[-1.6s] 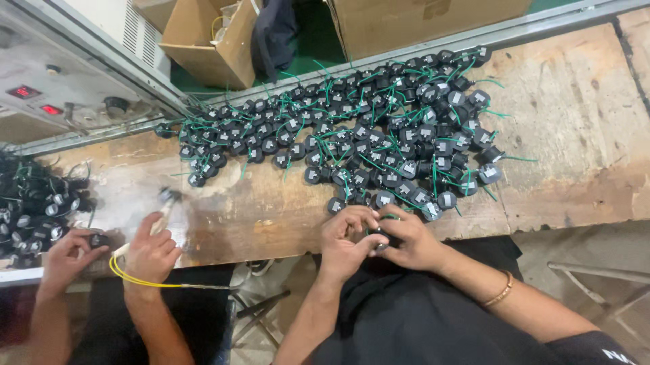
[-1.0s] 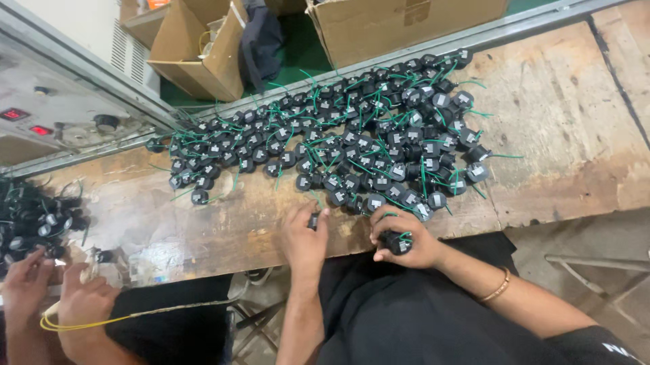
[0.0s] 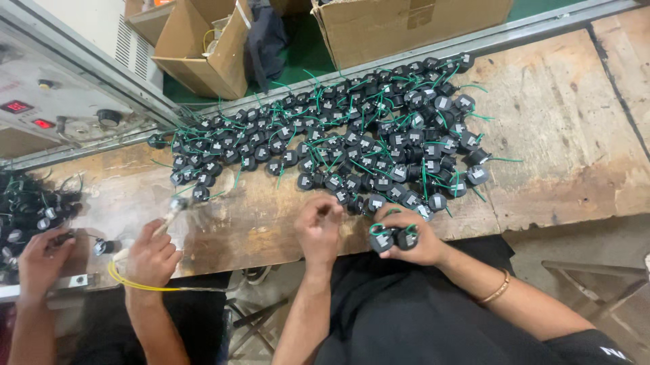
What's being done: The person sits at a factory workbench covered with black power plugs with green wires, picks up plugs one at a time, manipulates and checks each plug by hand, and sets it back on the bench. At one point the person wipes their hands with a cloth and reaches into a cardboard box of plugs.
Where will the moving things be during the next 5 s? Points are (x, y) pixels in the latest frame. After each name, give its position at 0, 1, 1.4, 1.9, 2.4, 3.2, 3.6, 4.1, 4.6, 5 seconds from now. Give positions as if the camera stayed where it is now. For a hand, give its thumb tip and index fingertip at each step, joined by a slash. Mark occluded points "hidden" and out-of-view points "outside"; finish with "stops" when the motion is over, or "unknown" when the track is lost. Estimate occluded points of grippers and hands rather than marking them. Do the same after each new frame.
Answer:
black plug with green wire: (406, 238) (409, 229) (415, 220) (417, 220) (410, 232) (409, 223) (401, 226) (400, 227) (399, 233) (397, 235)
black plug with green wire: (381, 239) (394, 219) (401, 208) (404, 204) (400, 215) (395, 209) (381, 210) (380, 212) (383, 216) (382, 220)
black plug with green wire: (326, 209) (374, 241) (381, 231) (379, 235) (377, 243) (379, 247) (372, 242) (365, 245) (371, 239) (376, 235)
black plug with green wire: (355, 205) (355, 205) (358, 202) (382, 213) (374, 220) (371, 227) (364, 224) hidden hidden hidden
black plug with green wire: hidden hidden hidden hidden (355, 205) (314, 219) (297, 215) (373, 233) stops
left hand: (346, 206)/(338, 201) (371, 236)/(357, 229) (354, 203)/(353, 190) (377, 218)/(373, 211) (375, 234)/(359, 232) (320, 221)/(316, 200) (290, 223)/(287, 217) (359, 222)/(360, 216) (375, 225)/(362, 231) (371, 229)/(370, 223)
right hand: (384, 257)/(376, 231) (387, 244)/(381, 220) (394, 237)/(385, 209) (397, 234)/(392, 201) (387, 245)/(388, 215) (390, 241)/(374, 209) (391, 241)/(367, 194) (381, 241)/(366, 199) (375, 248)/(369, 199) (373, 251)/(368, 202)

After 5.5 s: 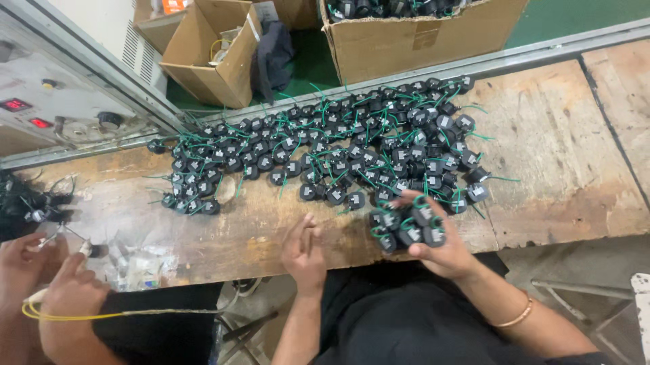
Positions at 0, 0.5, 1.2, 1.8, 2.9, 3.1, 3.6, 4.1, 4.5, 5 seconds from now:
black plug with green wire: (354, 200) (354, 200) (361, 240) (361, 259) (381, 244) (383, 241) (386, 248) hidden hidden hidden
black plug with green wire: (321, 192) (321, 192) (321, 192) (321, 192) (318, 205) (346, 236) (373, 247) (381, 239) (383, 239) (387, 251)
black plug with green wire: (308, 192) (308, 192) (308, 192) (308, 192) (308, 192) (308, 192) (308, 192) (307, 190) (351, 241) (371, 253)
left hand: (323, 225)/(315, 213) (347, 219)/(344, 201) (349, 225)/(351, 219) (360, 236)/(359, 233) (315, 203)/(317, 193) (337, 229)/(332, 220) (369, 251)/(359, 245) (324, 203)/(317, 190) (343, 229)/(340, 227) (373, 250)/(359, 245)

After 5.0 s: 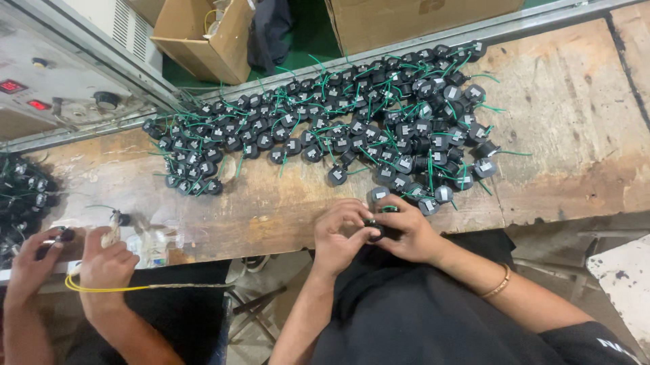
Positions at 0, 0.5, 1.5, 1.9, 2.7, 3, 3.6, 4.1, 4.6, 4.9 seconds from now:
black plug with green wire: (390, 229) (401, 238) (404, 237) (407, 224) (420, 213) (421, 212) (416, 212) (413, 218) (423, 211) (419, 211)
black plug with green wire: (373, 231) (378, 230) (389, 229) (394, 222) (405, 208) (406, 206) (400, 200) (396, 208) (409, 198) (404, 199)
black plug with green wire: (337, 175) (338, 179) (376, 225) (386, 219) (391, 222) (392, 222) hidden hidden hidden hidden
black plug with green wire: (347, 158) (347, 158) (347, 158) (347, 158) (347, 158) (343, 160) (377, 220) (380, 224) (389, 217) (384, 215)
left hand: (375, 228)/(362, 223) (345, 178)/(329, 162) (380, 226)/(363, 220) (381, 212)/(375, 200) (347, 180)/(348, 174) (338, 186)/(347, 175) (358, 197)/(361, 195) (377, 217)/(363, 214) (376, 162)/(363, 154) (369, 166)/(353, 151)
right hand: (376, 241)/(372, 218) (380, 254)/(389, 237) (381, 239)/(380, 216) (381, 233)/(381, 209) (406, 227)/(389, 209) (408, 225)/(390, 203) (398, 224)/(386, 198) (386, 229)/(385, 202) (400, 226)/(395, 198) (392, 224)/(388, 196)

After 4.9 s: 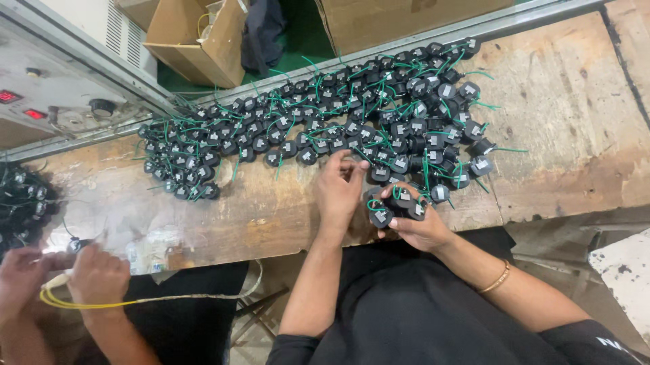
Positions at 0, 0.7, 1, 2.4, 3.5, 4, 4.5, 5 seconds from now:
black plug with green wire: (416, 210) (404, 211) (410, 209) (388, 222) (404, 218) hidden hidden hidden
black plug with green wire: (401, 199) (391, 196) (397, 197) hidden (381, 202) hidden hidden hidden
black plug with green wire: (381, 216) (375, 227) (376, 220) hidden (369, 237) hidden hidden hidden
black plug with green wire: (347, 168) (371, 206) (373, 202) (356, 215) (364, 217) hidden hidden hidden
black plug with green wire: hidden hidden hidden (322, 152) (322, 152) (322, 152) (322, 152) (348, 198)
left hand: (366, 166)/(350, 151) (366, 214)/(360, 207) (364, 210)/(362, 203) (367, 215)/(359, 207) (351, 224)/(338, 224) (306, 197)/(299, 193) (318, 176)/(290, 154) (344, 198)/(344, 192)
right hand: (391, 224)/(385, 195) (388, 226)/(378, 191) (389, 226)/(385, 190) (370, 238)/(362, 190) (391, 233)/(376, 189) unknown

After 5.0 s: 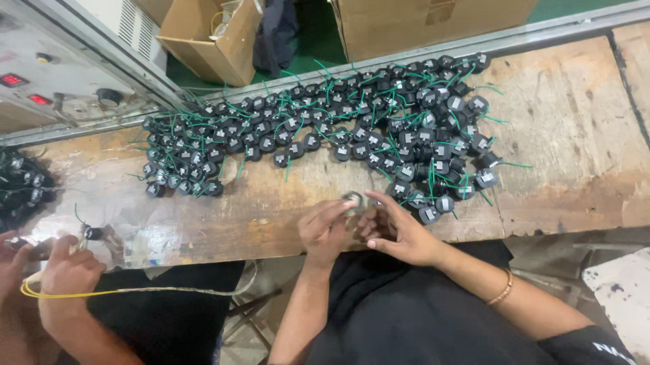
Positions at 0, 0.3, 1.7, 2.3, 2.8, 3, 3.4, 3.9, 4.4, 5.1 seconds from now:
black plug with green wire: (352, 203) (376, 227) (384, 229) hidden hidden hidden hidden hidden hidden hidden
black plug with green wire: (383, 202) (383, 202) (333, 211) (379, 225) (378, 256) (385, 243) (382, 230) (392, 230) (404, 230) (401, 231)
black plug with green wire: (399, 190) (399, 190) (399, 190) (399, 190) (392, 190) (360, 198) (376, 224) (379, 229) (391, 219) hidden
black plug with green wire: hidden (376, 160) (376, 160) (376, 160) (376, 160) (376, 160) (376, 160) (376, 160) (376, 160) (383, 221)
left hand: (347, 203)/(349, 197) (365, 215)/(371, 208) (348, 215)/(346, 205) (370, 230)/(364, 223) (372, 205)/(383, 195) (353, 192)/(358, 183) (363, 207)/(363, 200) (375, 215)/(362, 206) (346, 177)/(352, 167) (367, 206)/(364, 199)
right hand: (370, 246)/(363, 199) (371, 239)/(361, 221) (372, 238)/(365, 208) (376, 239)/(374, 217) (378, 263)/(367, 248) (378, 253)/(364, 231) (369, 245)/(366, 213) (372, 245)/(371, 222) (375, 243)/(373, 214) (374, 242)/(373, 215)

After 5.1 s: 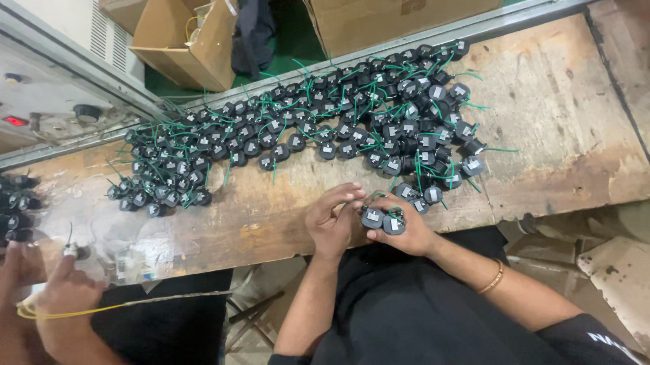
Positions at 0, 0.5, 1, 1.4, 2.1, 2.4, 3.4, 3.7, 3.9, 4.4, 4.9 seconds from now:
black plug with green wire: (375, 158) (375, 158) (375, 158) (375, 158) (360, 141) (351, 170) (382, 225) (386, 232) (385, 230) (392, 229) hidden
black plug with green wire: (392, 165) (392, 165) (392, 165) (392, 165) (392, 165) (392, 165) (392, 165) (374, 163) (369, 164) (380, 225) (384, 226)
left hand: (357, 202)/(354, 195) (367, 195)/(356, 191) (372, 213)/(369, 205) (374, 195)/(367, 185) (366, 163)/(362, 139) (365, 166)/(360, 157) (385, 216)/(369, 212) (385, 181)/(380, 165) (367, 173)/(365, 164) (372, 209)/(375, 201) (370, 202)/(361, 198)
right hand: (368, 238)/(365, 210) (370, 235)/(367, 209) (366, 225)/(370, 198) (371, 221)/(379, 197) unknown

